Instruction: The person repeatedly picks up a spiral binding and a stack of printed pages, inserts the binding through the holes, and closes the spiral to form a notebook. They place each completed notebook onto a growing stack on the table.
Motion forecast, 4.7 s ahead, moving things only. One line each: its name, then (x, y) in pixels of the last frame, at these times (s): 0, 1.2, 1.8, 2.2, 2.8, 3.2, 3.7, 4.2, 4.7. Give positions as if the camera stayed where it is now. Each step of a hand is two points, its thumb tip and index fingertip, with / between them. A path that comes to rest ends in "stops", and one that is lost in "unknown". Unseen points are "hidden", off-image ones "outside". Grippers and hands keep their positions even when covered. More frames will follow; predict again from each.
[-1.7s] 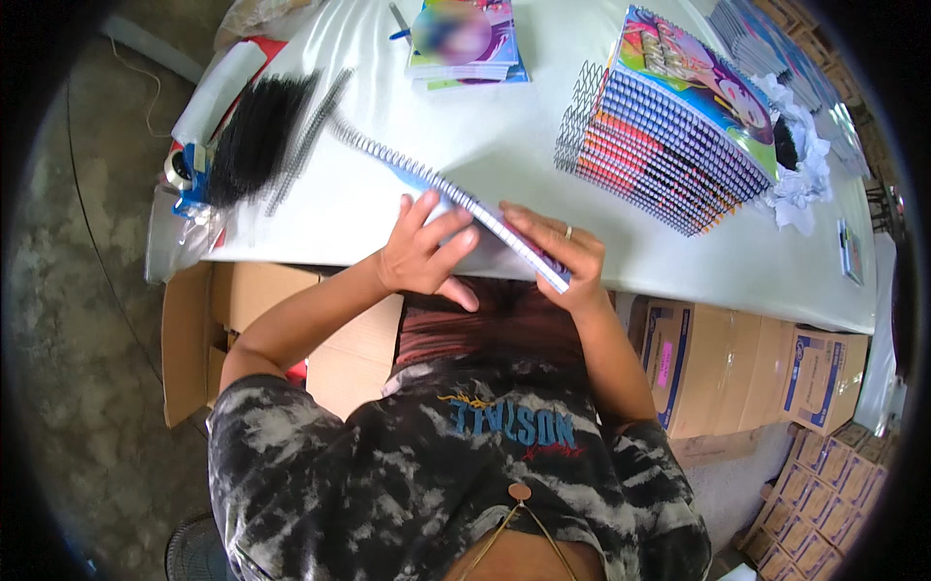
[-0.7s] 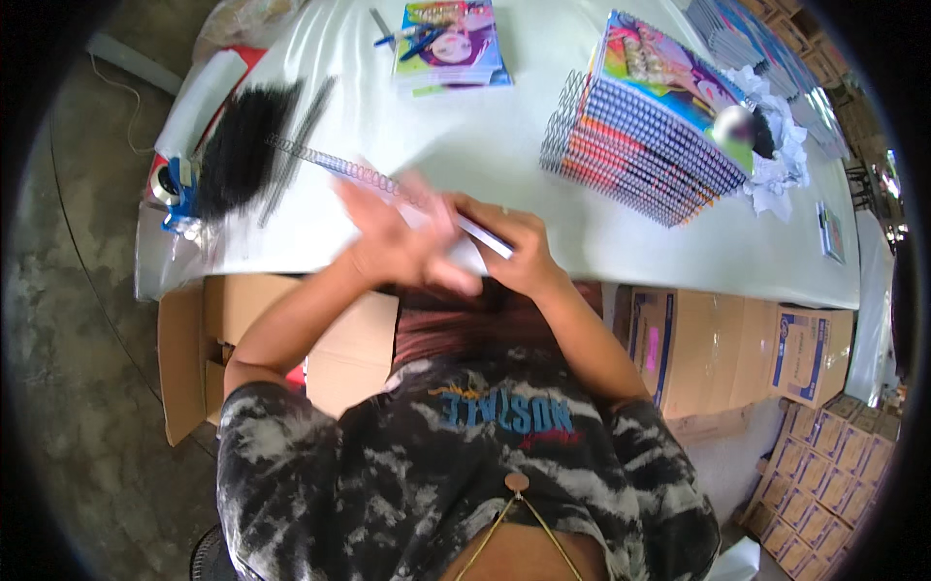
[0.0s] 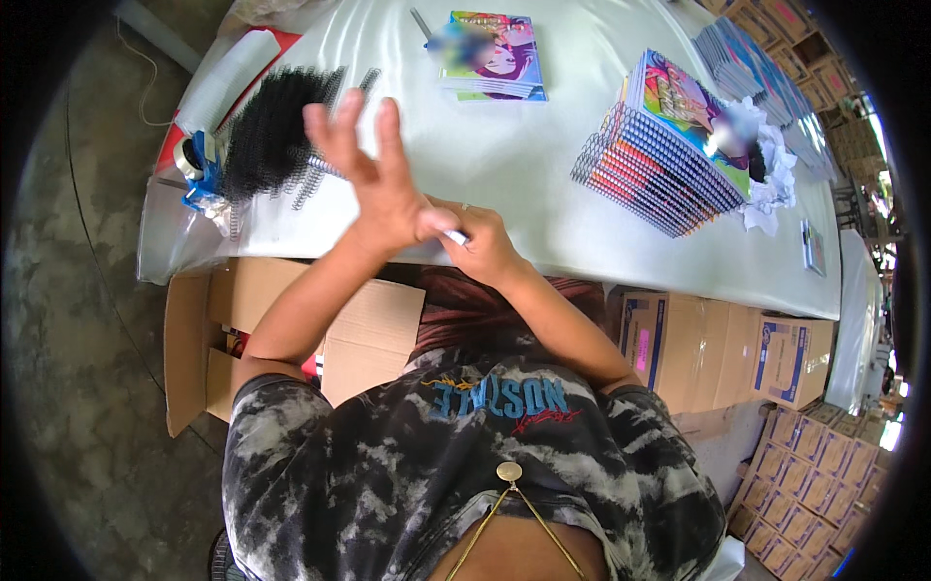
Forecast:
colorful Glam Girl notebook: (436, 222) (514, 265) (560, 211) (699, 111) (687, 113) stops
colorful Glam Girl notebook: (489, 48) (489, 48) (489, 48) (489, 48) (484, 38) outside (526, 207) (525, 202) (539, 185)
black spiral binding coil: (327, 167) (487, 178) (590, 180) (687, 142) (674, 136) stops
black spiral binding coil: hidden hidden hidden hidden hidden hidden (343, 124) (331, 126) (368, 119)
left hand: (477, 272)/(451, 175) (470, 177)/(464, 172) (541, 156)/(530, 104) (658, 81)/(640, 65) (511, 74)/(509, 52) outside (464, 204)/(466, 188) (339, 118)/(323, 117) (358, 109)/(372, 96)
right hand: (434, 233)/(422, 195) (508, 205)/(509, 155) (582, 176)/(610, 165) (741, 164)/(757, 171) (725, 235)/(747, 231) (659, 224)/(683, 205) (576, 221)/(581, 208) (569, 216)/(565, 192) (582, 204)/(581, 179)

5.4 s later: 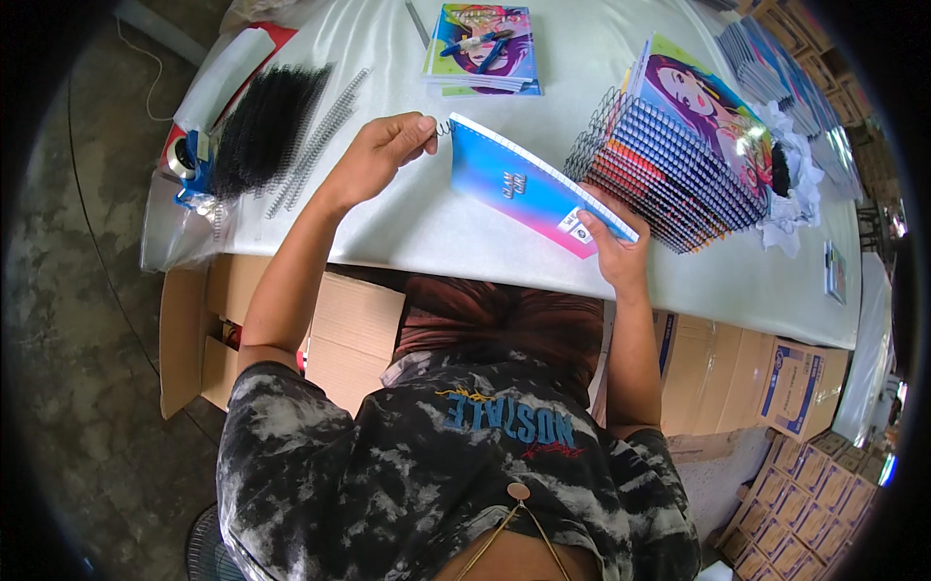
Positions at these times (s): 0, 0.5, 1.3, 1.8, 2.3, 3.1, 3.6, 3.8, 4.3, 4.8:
colorful Glam Girl notebook: (534, 186) (532, 190) (520, 214) (492, 242) (504, 248) (506, 219) (490, 234) (476, 183) (456, 207) (479, 244)
black spiral binding coil: (407, 137) (415, 124) (424, 124) (385, 152) (412, 155) (465, 149) (470, 199) (482, 174) (434, 168) (534, 193)
left hand: (431, 121)/(426, 154) (440, 138)/(444, 116) (463, 244)/(448, 145) (459, 215)/(385, 123) (469, 297)/(438, 199) (498, 294)/(487, 191) (514, 308)/(536, 199) (508, 323)/(530, 246) (391, 211)/(396, 157) (474, 170)/(476, 158)
right hand: (581, 214)/(580, 187) (571, 220)/(570, 193) (553, 240)/(550, 211) (520, 264)/(521, 235) (527, 259)/(529, 230) (516, 245)/(518, 212) (499, 241)/(496, 199) (495, 238)/(502, 190) (432, 256)/(446, 148) (488, 190)/(514, 177)

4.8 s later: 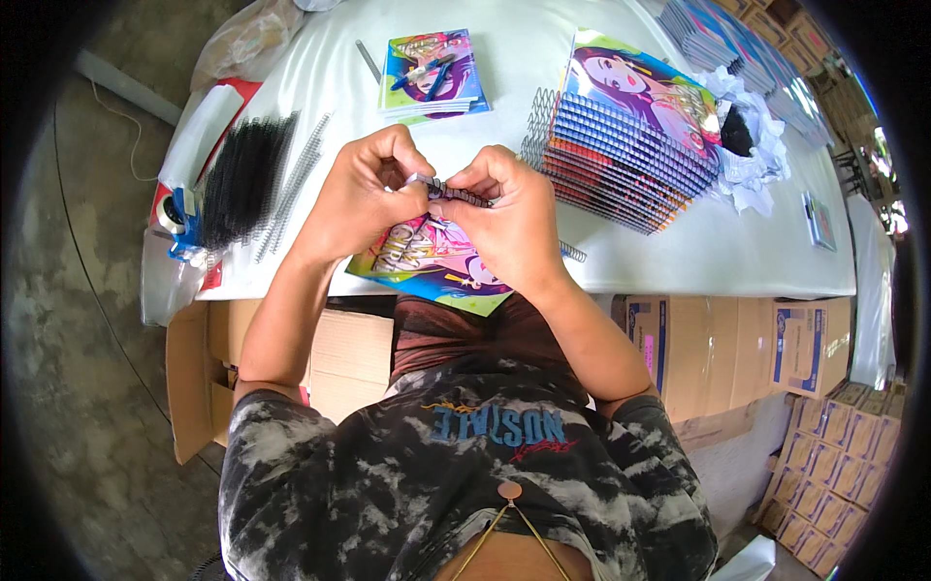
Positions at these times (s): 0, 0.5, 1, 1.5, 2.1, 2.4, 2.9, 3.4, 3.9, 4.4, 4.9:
colorful Glam Girl notebook: (436, 254) (657, 36) (654, 99) (646, 85) stops
colorful Glam Girl notebook: (426, 68) (426, 68) (426, 68) (430, 68) (401, 141) (465, 240) (474, 214) (482, 190) (484, 191) (483, 207) (480, 226)
black spiral binding coil: (473, 199) (591, 108) (666, 61) (650, 48) stops
black spiral binding coil: hidden hidden hidden hidden hidden (283, 183) (288, 172) (332, 157) (329, 151) (376, 155) (374, 156)
left hand: (423, 189)/(422, 178) outside (570, 59)/(558, 78) (445, 119)/(449, 92) (300, 127)/(301, 123) (414, 236)/(406, 220) (302, 166)/(290, 164) (349, 158)/(365, 152) (381, 149)/(380, 146) (390, 172)/(399, 135) (438, 260)/(412, 179)
right hand: (439, 206)/(460, 189) (798, 165)/(796, 143) (718, 153)/(722, 155) (714, 252)/(728, 246) (541, 230)/(582, 169) (499, 251)/(495, 230) (516, 222)/(511, 197) (525, 208)/(523, 182) (528, 207)/(523, 182) (528, 222)/(514, 198) (515, 245)/(510, 219)

